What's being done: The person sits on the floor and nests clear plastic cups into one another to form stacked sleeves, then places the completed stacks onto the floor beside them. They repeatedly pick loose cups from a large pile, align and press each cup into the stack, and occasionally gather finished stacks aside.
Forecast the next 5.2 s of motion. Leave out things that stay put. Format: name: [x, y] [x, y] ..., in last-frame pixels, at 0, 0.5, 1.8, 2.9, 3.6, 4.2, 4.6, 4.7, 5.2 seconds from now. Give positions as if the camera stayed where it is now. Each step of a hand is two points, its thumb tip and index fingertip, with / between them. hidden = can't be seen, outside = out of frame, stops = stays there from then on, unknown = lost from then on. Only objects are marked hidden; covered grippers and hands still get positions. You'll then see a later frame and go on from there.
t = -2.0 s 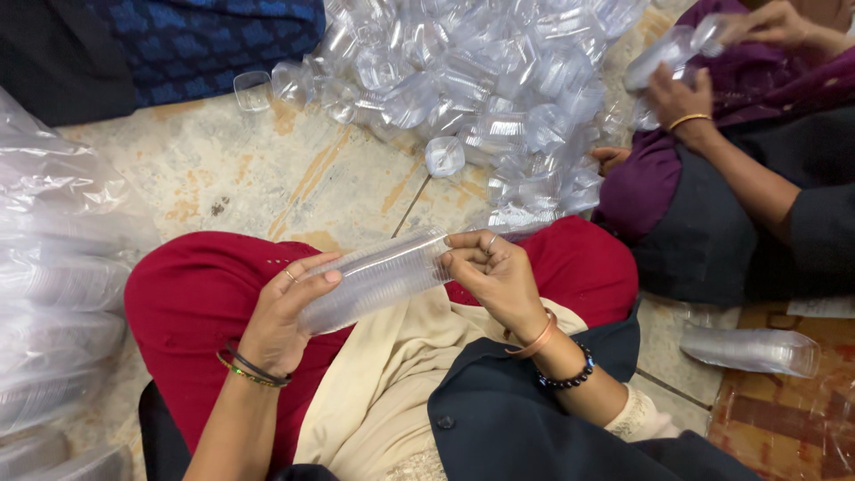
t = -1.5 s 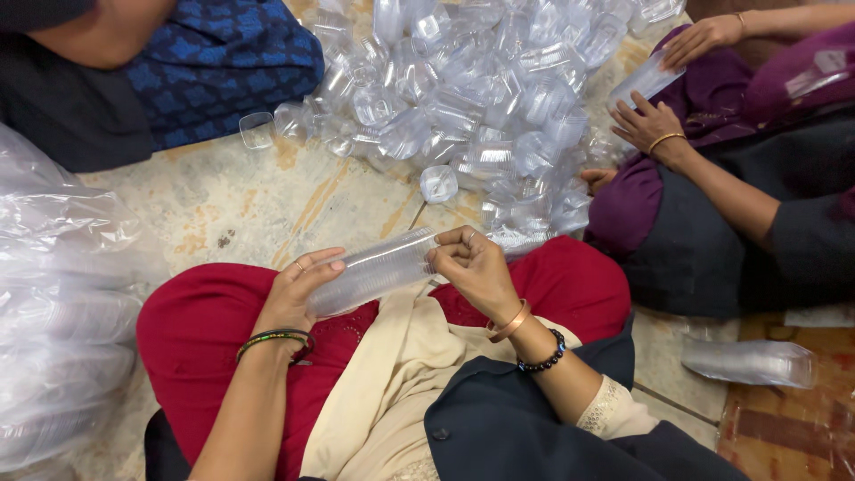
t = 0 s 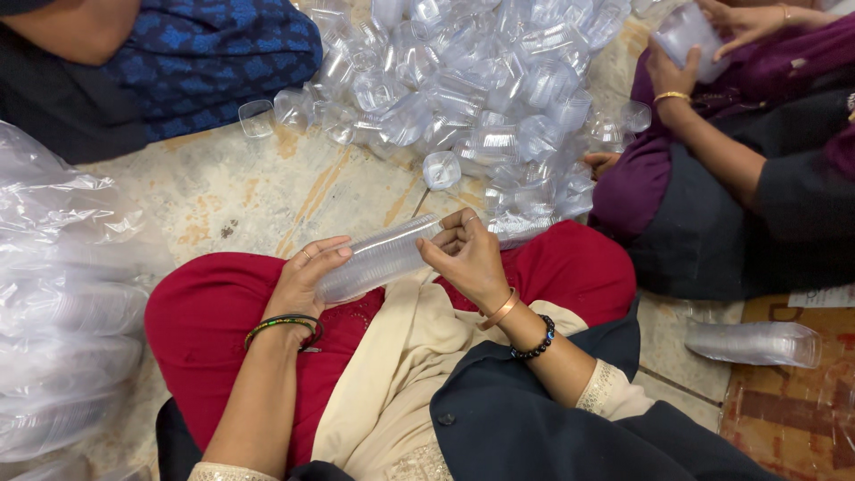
right hand: [420, 241]/[442, 231] [415, 244]/[441, 229] [402, 250]/[432, 203] [391, 252]/[413, 209] [382, 258]/[408, 210] [377, 264]/[400, 213] [374, 265]/[396, 214] [372, 267]/[396, 215] [371, 266]/[385, 219]

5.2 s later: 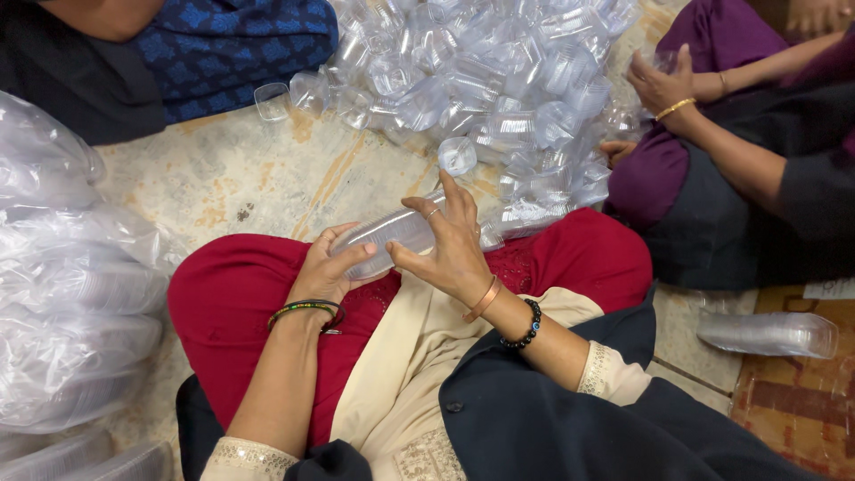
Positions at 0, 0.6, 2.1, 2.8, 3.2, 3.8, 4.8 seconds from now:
long stack of clear plastic cups: [390, 240] [390, 239] [477, 251] outside hidden hidden hidden
clear square plastic cup: hidden hidden [406, 219] [406, 219] [394, 214] [426, 219] [372, 158]
left hand: [369, 246]/[360, 227] [376, 249]/[359, 225] [460, 289]/[436, 216] [222, 464]/[178, 480] [132, 434]/[59, 473] [413, 198]/[414, 204] [419, 203]/[420, 180]
right hand: [393, 250]/[407, 202] [384, 257]/[406, 206] [460, 294]/[448, 233] [444, 245]/[439, 208] [397, 242]/[383, 205] [415, 230]/[436, 182] [452, 182]/[441, 172]

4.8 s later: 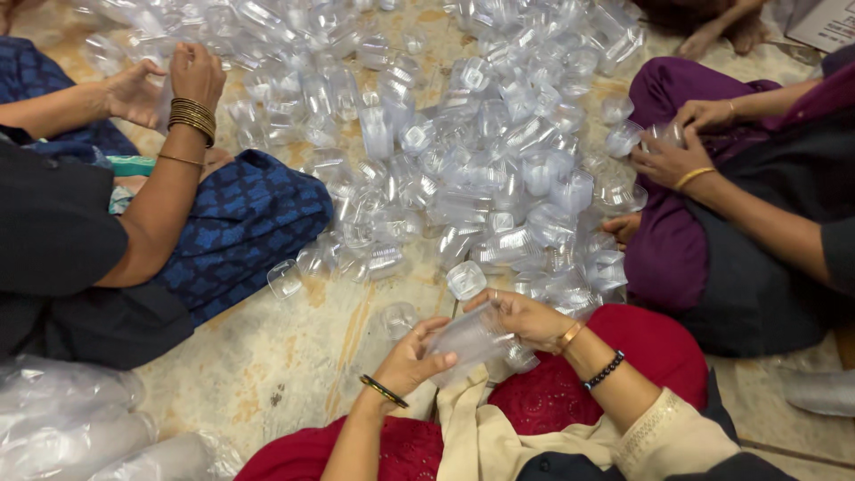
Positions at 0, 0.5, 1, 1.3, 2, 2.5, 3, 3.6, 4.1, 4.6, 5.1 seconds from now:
long stack of clear plastic cups: [468, 341] [455, 346] [436, 331] [390, 305] [422, 335] [532, 460] outside outside outside outside [506, 461]
short stack of clear plastic cups: hidden hidden [452, 243] [452, 243] [499, 333] hidden hidden hidden hidden hidden hidden
left hand: [454, 354]/[447, 320] [452, 346]/[448, 324] [447, 337]/[421, 300] [375, 299]/[387, 286] [430, 329]/[410, 304] [517, 480]/[504, 425] outside/[512, 458] outside/[479, 477] outside outside [449, 478]/[464, 466]
right hand: [480, 320]/[466, 310] [466, 330]/[457, 309] [445, 287]/[447, 246] [453, 226]/[449, 183] [506, 322]/[503, 317] [571, 430]/[535, 398] outside/[540, 401] [562, 458]/[553, 408] [584, 479]/[575, 428] [586, 418]/[552, 401] [567, 432]/[548, 408]

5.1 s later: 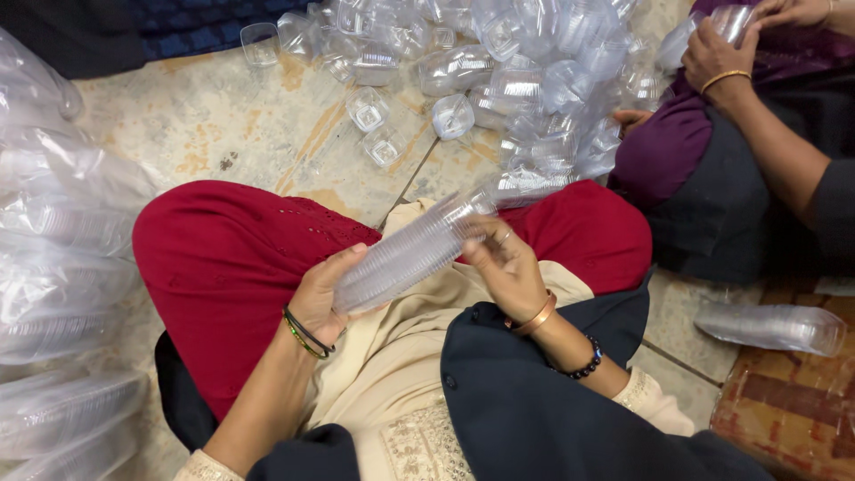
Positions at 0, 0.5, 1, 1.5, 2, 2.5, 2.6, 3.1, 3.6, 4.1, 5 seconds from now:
left hand: [356, 250]/[375, 252] [356, 250]/[359, 226] [345, 242]/[366, 239] [372, 265]/[377, 236] [364, 253]/[377, 232] [353, 241]/[374, 234] [354, 241]/[375, 233] [357, 246]/[375, 230] stops
right hand: [474, 243]/[467, 225] [487, 227]/[471, 221] [455, 257]/[456, 231] [468, 242]/[465, 219] [481, 235]/[473, 207] [493, 242]/[479, 210] [492, 242]/[479, 210] [485, 241]/[480, 208] [477, 243]/[481, 203] [470, 245]/[480, 201] [459, 249]/[480, 201]

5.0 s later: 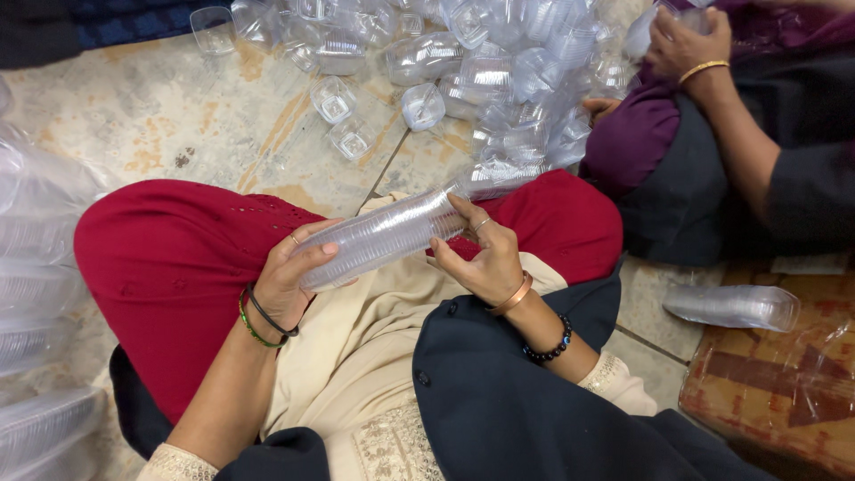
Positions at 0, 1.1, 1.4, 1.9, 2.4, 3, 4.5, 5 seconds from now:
right hand: [434, 243]/[453, 193] [421, 246]/[452, 190] [417, 246]/[452, 189] [412, 246]/[451, 185] [407, 251]/[431, 197] [401, 253]/[428, 195] [382, 268]/[407, 204] [386, 271]/[410, 208]

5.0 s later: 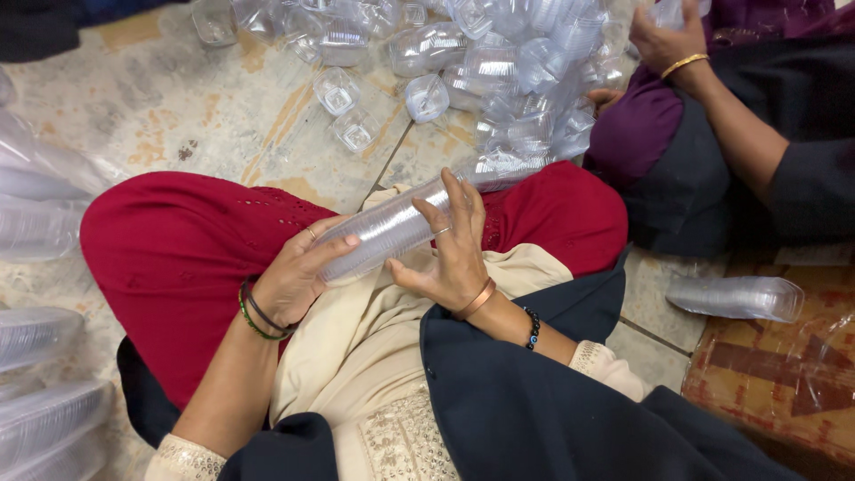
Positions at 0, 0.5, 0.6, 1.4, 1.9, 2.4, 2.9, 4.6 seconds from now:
long stack of clear plastic cups: [390, 227] [387, 231] [386, 232] [397, 265] [391, 265] [408, 260] [482, 216] hidden
left hand: [350, 239]/[361, 223] [356, 240]/[358, 224] [354, 242]/[357, 225] [393, 298]/[371, 242] [385, 297]/[365, 246] [373, 267]/[373, 231] [388, 180]/[364, 120] [74, 371]/[3, 392]
right hand: [392, 263]/[417, 200] [385, 266]/[412, 199] [384, 267]/[412, 200] [398, 289]/[428, 234] [396, 289]/[426, 234] [420, 281]/[429, 223] [455, 241]/[483, 195] [366, 184]/[352, 161]

